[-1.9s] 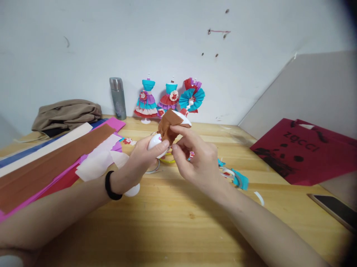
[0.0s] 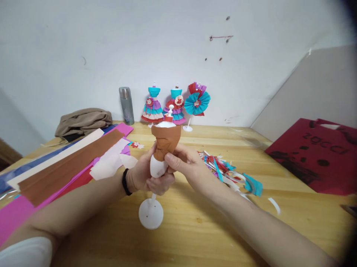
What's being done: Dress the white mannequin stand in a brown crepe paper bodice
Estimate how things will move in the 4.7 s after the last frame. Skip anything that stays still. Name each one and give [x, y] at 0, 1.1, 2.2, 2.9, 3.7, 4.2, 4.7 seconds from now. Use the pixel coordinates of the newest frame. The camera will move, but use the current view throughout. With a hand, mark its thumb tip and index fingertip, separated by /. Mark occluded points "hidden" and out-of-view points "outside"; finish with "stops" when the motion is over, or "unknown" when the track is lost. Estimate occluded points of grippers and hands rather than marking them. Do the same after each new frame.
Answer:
white mannequin stand: [158, 167] [159, 166] [158, 144] [160, 146] [161, 149] stops
brown crepe paper bodice: [166, 140] [167, 140] [166, 126] [174, 131] [178, 134] [185, 131] [181, 131]
left hand: [166, 145]/[160, 173] [174, 161]/[175, 183] [177, 146]/[166, 141] [168, 136]/[164, 149] [165, 134]/[164, 151] [162, 133]/[167, 148] [165, 134]/[164, 148]
right hand: [160, 156]/[154, 154] [167, 156]/[158, 147] [176, 140]/[181, 145] [192, 138]/[196, 144] [184, 140]/[186, 140] [189, 131]/[194, 133] [182, 133]/[186, 132]

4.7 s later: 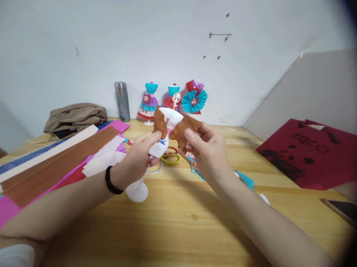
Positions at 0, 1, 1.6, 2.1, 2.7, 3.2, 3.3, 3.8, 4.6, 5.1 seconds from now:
brown crepe paper bodice: [180, 128] [176, 124] [169, 127] [172, 127] [172, 128] [174, 129] [174, 129] [172, 126] [174, 129] [169, 129]
left hand: [162, 131]/[161, 145] [159, 128]/[160, 141] [165, 138]/[161, 147] [169, 140]/[165, 148] [170, 141]/[165, 148] [172, 142]/[168, 148] [173, 144]/[168, 150] [171, 142]/[166, 147] [170, 141]/[166, 152] [162, 134]/[166, 151]
right hand: [181, 131]/[184, 130] [180, 130]/[186, 138] [171, 140]/[172, 146] [173, 140]/[173, 144] [178, 139]/[183, 149] [175, 138]/[179, 148] [174, 139]/[178, 147] [172, 140]/[174, 141] [173, 137]/[183, 146] [176, 136]/[176, 151]

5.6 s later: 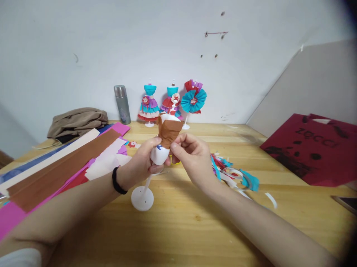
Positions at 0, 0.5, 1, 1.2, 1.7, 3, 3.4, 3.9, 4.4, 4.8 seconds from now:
white mannequin stand: [160, 154] [157, 159] [151, 162] [154, 160] [162, 151] [161, 151] [160, 150] [159, 153] stops
brown crepe paper bodice: [170, 131] [167, 133] [157, 136] [159, 134] [170, 127] [167, 127] [163, 126] [167, 129] stops
left hand: [164, 137]/[170, 152] [165, 142]/[173, 163] [158, 138]/[160, 164] [164, 140]/[167, 160] [165, 136]/[164, 146] stops
right hand: [168, 143]/[174, 148] [163, 148]/[175, 151] [156, 158]/[160, 152] [158, 153]/[160, 151] [165, 143]/[170, 142] [165, 141]/[170, 154] [167, 140]/[170, 150] [164, 143]/[166, 150] [162, 145]/[162, 149] [165, 145]/[164, 153]

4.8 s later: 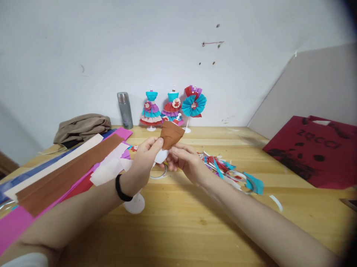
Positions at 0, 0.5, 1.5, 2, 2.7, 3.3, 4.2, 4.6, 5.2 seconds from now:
white mannequin stand: [161, 156] [164, 158] [164, 157] [163, 156] [164, 154] [190, 132] [162, 176] [160, 204] [160, 204]
brown crepe paper bodice: [171, 134] [172, 135] [172, 136] [172, 136] [171, 132] [201, 110] [149, 160] [141, 198] [141, 198]
left hand: [167, 139]/[167, 149] [167, 142]/[168, 151] [169, 146]/[168, 152] [171, 147]/[170, 152] [166, 141]/[169, 147] [158, 137]/[162, 139] [181, 239]/[163, 240] [157, 168]/[154, 177] [155, 177]/[154, 175]
right hand: [168, 149]/[167, 156] [166, 150]/[169, 155] [168, 146]/[170, 156] [167, 147]/[168, 157] [164, 155]/[166, 149] [188, 132]/[194, 129] [164, 171]/[161, 167] [167, 182]/[165, 184] [176, 173]/[176, 178]

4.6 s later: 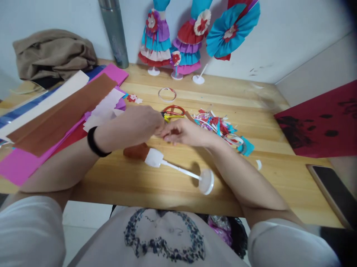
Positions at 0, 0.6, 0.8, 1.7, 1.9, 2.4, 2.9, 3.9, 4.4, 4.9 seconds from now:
scissors with red and yellow handles: [170, 114] [170, 114] [170, 114] [170, 114] [170, 114] [170, 114] [170, 114] [171, 118] [194, 108] [190, 121]
left hand: [155, 127]/[151, 136] [152, 133]/[150, 132] [153, 132]/[152, 131] [152, 133]/[151, 133] [151, 130]/[151, 132] [163, 125]/[164, 127] [165, 126]/[164, 128] [168, 123]/[160, 124] [168, 122]/[161, 125] [166, 120]/[162, 122]
right hand: [164, 140]/[161, 141] [174, 130]/[173, 134] [175, 130]/[173, 135] [169, 126]/[175, 125] [169, 125]/[174, 126] [167, 124]/[171, 125] [169, 126]/[170, 123] [175, 118]/[168, 111] [190, 116]/[186, 99] [197, 125]/[181, 109]

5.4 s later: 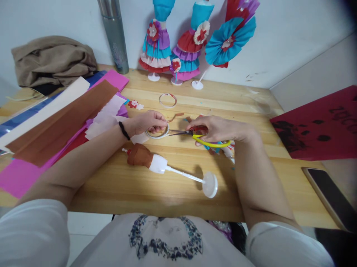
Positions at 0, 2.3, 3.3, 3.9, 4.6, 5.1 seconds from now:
scissors with red and yellow handles: [195, 134] hidden [172, 123] [171, 122] [170, 126] [175, 128]
left hand: [168, 126]/[164, 128] [163, 121]/[160, 123] [164, 127]/[158, 130] [165, 121]/[164, 126] [157, 107]/[159, 111] [157, 133]/[158, 134]

